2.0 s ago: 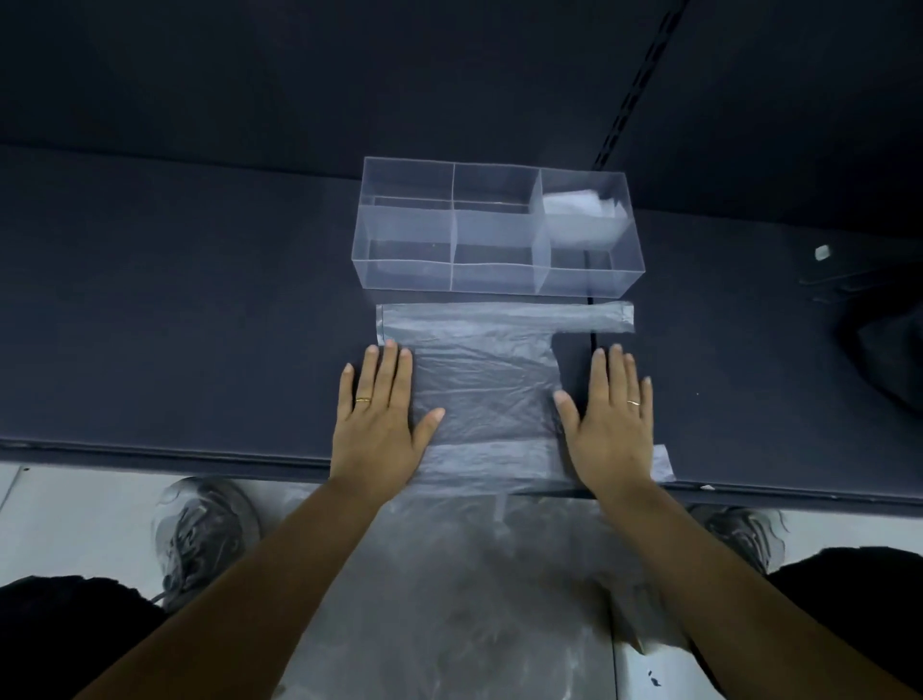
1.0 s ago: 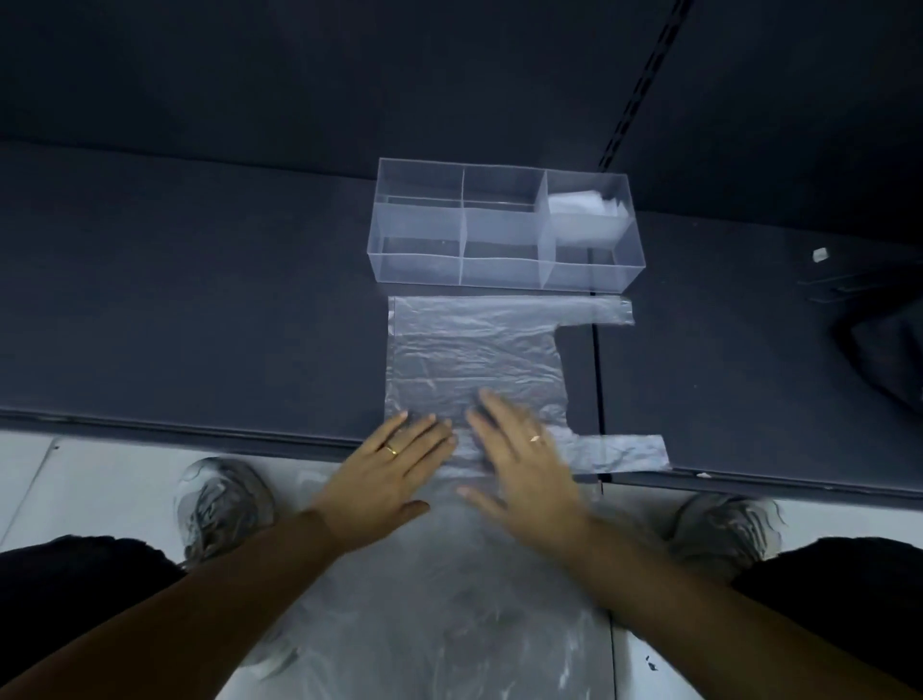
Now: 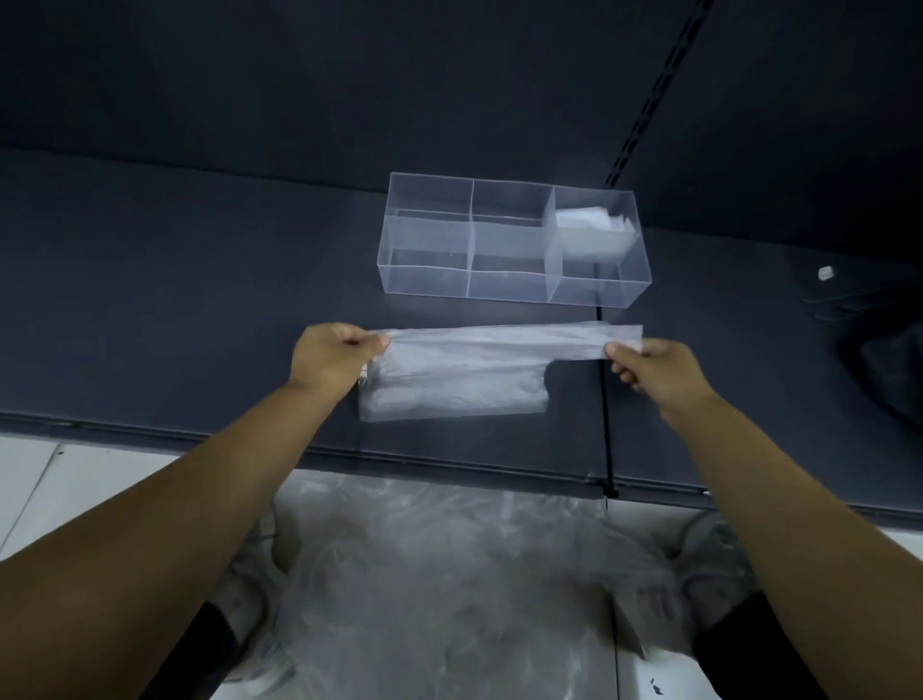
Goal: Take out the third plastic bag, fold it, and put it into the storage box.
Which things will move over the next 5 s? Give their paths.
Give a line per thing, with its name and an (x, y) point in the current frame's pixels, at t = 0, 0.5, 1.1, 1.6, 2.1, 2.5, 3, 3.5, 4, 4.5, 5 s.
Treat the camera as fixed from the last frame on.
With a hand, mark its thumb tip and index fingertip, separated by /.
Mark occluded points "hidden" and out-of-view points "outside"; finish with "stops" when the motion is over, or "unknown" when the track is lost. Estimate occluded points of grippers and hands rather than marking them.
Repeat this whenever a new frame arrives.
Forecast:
translucent plastic bag: (476, 368) (470, 364) (468, 366) (465, 365) (491, 382) (501, 389) (503, 384) (507, 383) (509, 381) (520, 382) (517, 386)
left hand: (386, 334)/(382, 346) (433, 368)/(424, 331) (447, 391)/(413, 341) (462, 403)/(447, 351) (452, 444)/(475, 413) (467, 422)/(470, 421) (403, 363)/(403, 373) (455, 397)/(450, 368) (475, 429)/(442, 376) (487, 433)/(444, 376) (485, 437)/(447, 374)
right hand: (606, 346)/(609, 364) (592, 339)/(609, 363) (490, 357)/(516, 315) (520, 418)/(526, 401) (554, 414)/(561, 407) (538, 416)/(528, 414) (552, 372)/(555, 388) (553, 367)/(556, 385) (473, 421)/(479, 373) (641, 378)/(658, 351) (641, 388)/(640, 391)

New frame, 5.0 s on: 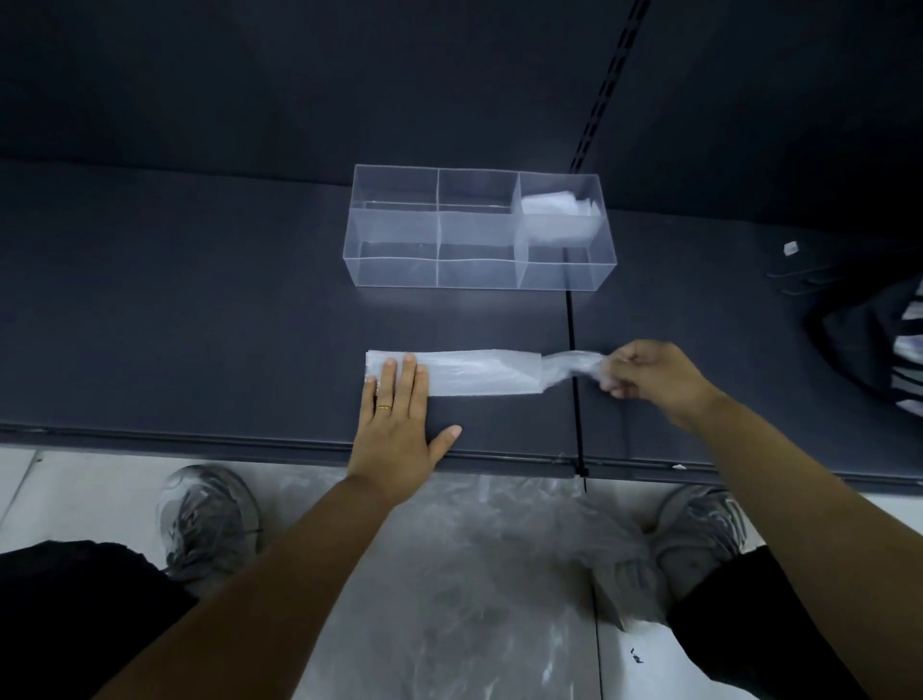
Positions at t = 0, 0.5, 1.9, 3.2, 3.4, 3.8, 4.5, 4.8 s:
translucent plastic bag: (487, 372) (482, 405) (464, 403) (465, 394) (462, 388) (463, 389) (476, 389) (515, 288)
left hand: (456, 423)/(418, 364) (562, 488)/(538, 403) (502, 448)/(500, 465) (456, 372)/(456, 379) (439, 359)/(440, 382) (455, 391)/(455, 363) (478, 368)/(442, 339) (507, 279)/(505, 268)
right hand: (608, 369)/(607, 371) (595, 456)/(582, 441) (511, 440)/(520, 423) (479, 407)/(479, 409) (475, 400)/(485, 413) (477, 400)/(496, 419) (486, 385)/(500, 365) (529, 297)/(529, 297)

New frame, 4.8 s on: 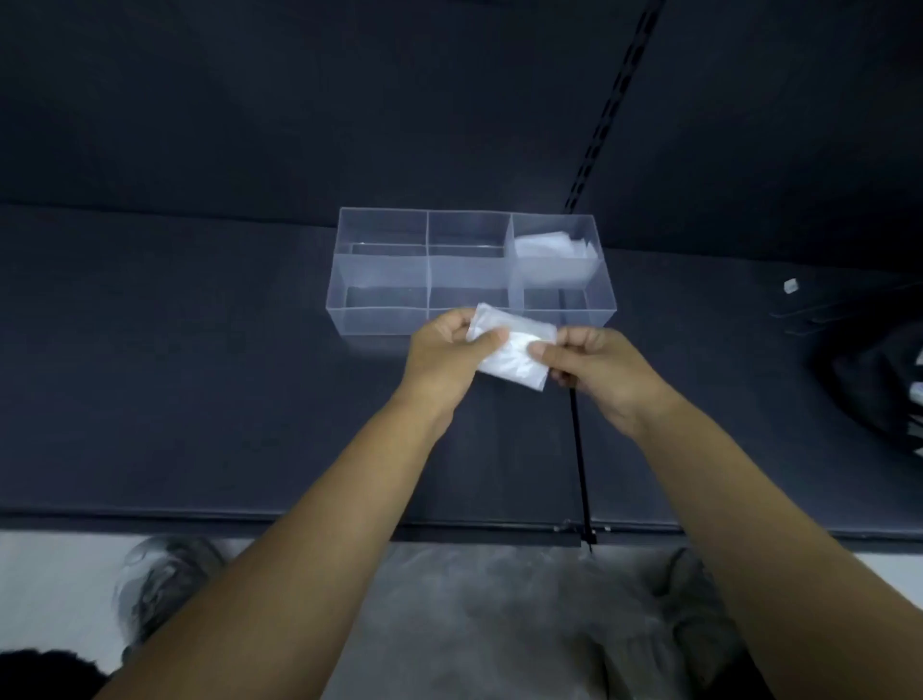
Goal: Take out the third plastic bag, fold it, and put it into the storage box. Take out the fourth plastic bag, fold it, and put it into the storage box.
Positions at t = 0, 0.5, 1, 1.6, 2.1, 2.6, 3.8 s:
translucent plastic bag: (512, 346) (560, 248) stops
translucent plastic bag: hidden hidden hidden hidden (422, 629) (521, 507) (534, 497)
left hand: (503, 333)/(500, 321) (493, 360)/(478, 297) (486, 375)/(470, 320) (409, 544)/(390, 481) (411, 515)/(415, 496) (447, 488)/(458, 513) (449, 432)/(451, 463)
right hand: (526, 352)/(527, 351) (577, 242)/(590, 240) (581, 249)/(615, 250) outside (484, 578)/(492, 610) (621, 438)/(637, 427) (598, 432)/(597, 462)

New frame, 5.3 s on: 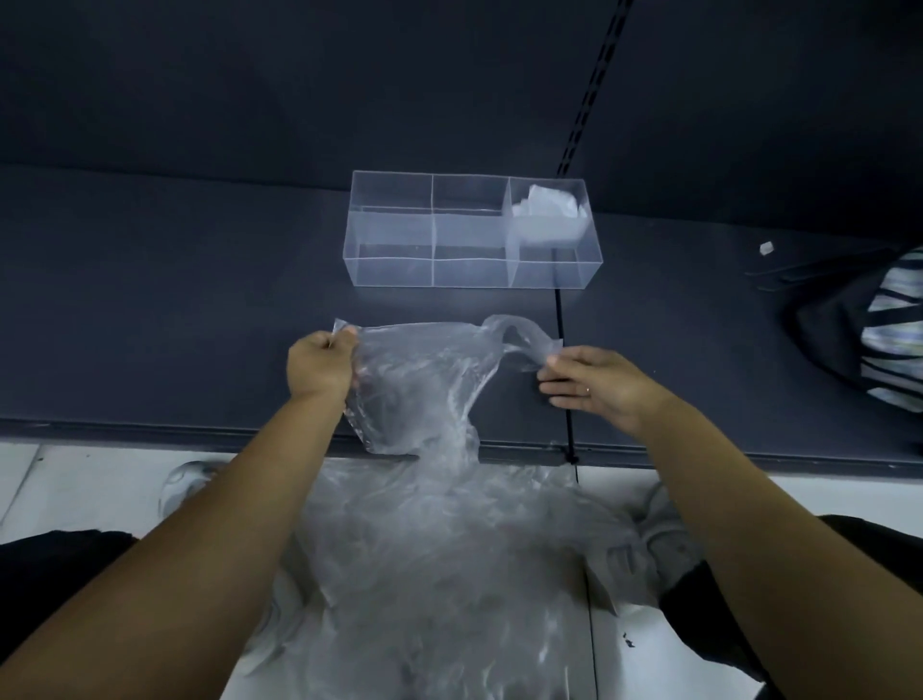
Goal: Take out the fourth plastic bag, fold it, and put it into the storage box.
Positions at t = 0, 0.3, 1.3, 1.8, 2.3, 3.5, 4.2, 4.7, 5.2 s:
translucent plastic bag: (425, 381) (423, 371) (411, 365) (415, 373) (417, 372) (461, 371) (461, 373) (463, 377) (451, 375)
left hand: (347, 328)/(342, 360) (344, 318)/(338, 349) (357, 391)/(362, 413) (394, 419)/(388, 434) (413, 446)/(401, 442) (410, 397)/(395, 348) (420, 337)/(403, 293) (423, 341)/(396, 301) (402, 447)/(409, 444)
right hand: (544, 357)/(542, 361) (555, 337)/(556, 342) (531, 390)/(530, 393) (465, 428)/(467, 444) (472, 428)/(476, 449) (411, 387)/(420, 347) (418, 337)/(431, 298) (567, 330)/(605, 304) (470, 465)/(475, 434)

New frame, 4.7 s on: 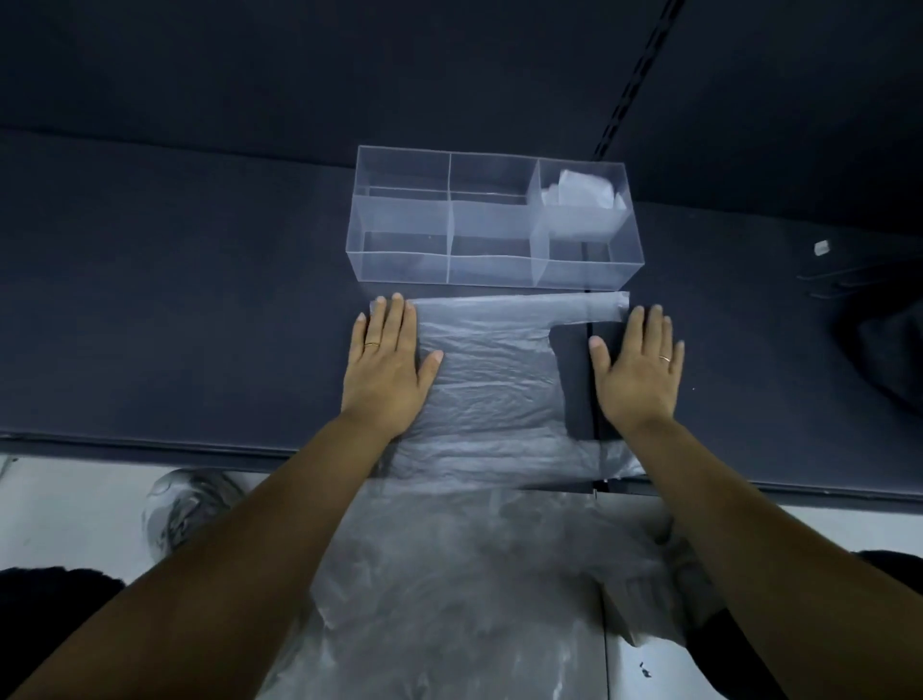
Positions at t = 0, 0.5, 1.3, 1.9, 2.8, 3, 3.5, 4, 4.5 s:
translucent plastic bag: (480, 390) (468, 392) (456, 352) (462, 347) (455, 352) (465, 353) (454, 352) (475, 392) (487, 389)
left hand: (436, 349)/(406, 300) (412, 476)/(420, 469) (362, 315)/(358, 325) (404, 340)/(407, 313) (422, 367)/(394, 313) (422, 367)/(393, 313) (477, 415)/(462, 355) (459, 443)/(477, 432) (398, 397)/(398, 399)
right hand: (598, 339)/(642, 310) (486, 492)/(493, 458) (618, 335)/(615, 354) (601, 318)/(603, 333) (482, 339)/(501, 295) (528, 337)/(549, 292) (531, 387)/(529, 390) (507, 470)/(509, 390) (546, 394)/(542, 413)

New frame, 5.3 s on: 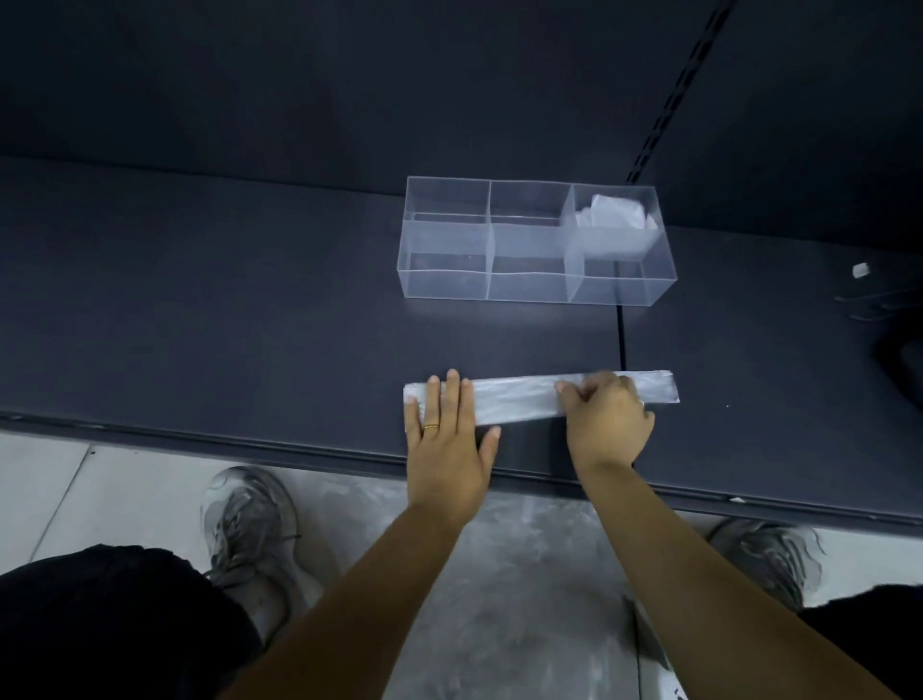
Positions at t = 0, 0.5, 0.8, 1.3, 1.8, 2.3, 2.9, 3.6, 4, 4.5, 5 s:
translucent plastic bag: (526, 397) (533, 396) (536, 397) (542, 403) (533, 435) (503, 409) (507, 420) (502, 419) (509, 421) (503, 403) (498, 398)
left hand: (495, 424)/(466, 381) (500, 432)/(463, 379) (499, 430)/(464, 375) (490, 428)/(468, 373) (634, 529)/(619, 453) (526, 413)/(537, 427) (449, 383)/(441, 384) (559, 502)/(542, 457) (541, 495)/(529, 454) (493, 400)/(493, 409) (457, 363)/(461, 371)
right hand: (571, 384)/(582, 392) (560, 410)/(569, 361) (655, 387)/(660, 363) (663, 412)/(671, 409) (637, 503)/(627, 488) (557, 450)/(551, 432) (552, 449)/(563, 439) (551, 450)/(558, 446) (555, 424)/(559, 432) (528, 439)/(506, 397) (521, 404)/(521, 405)

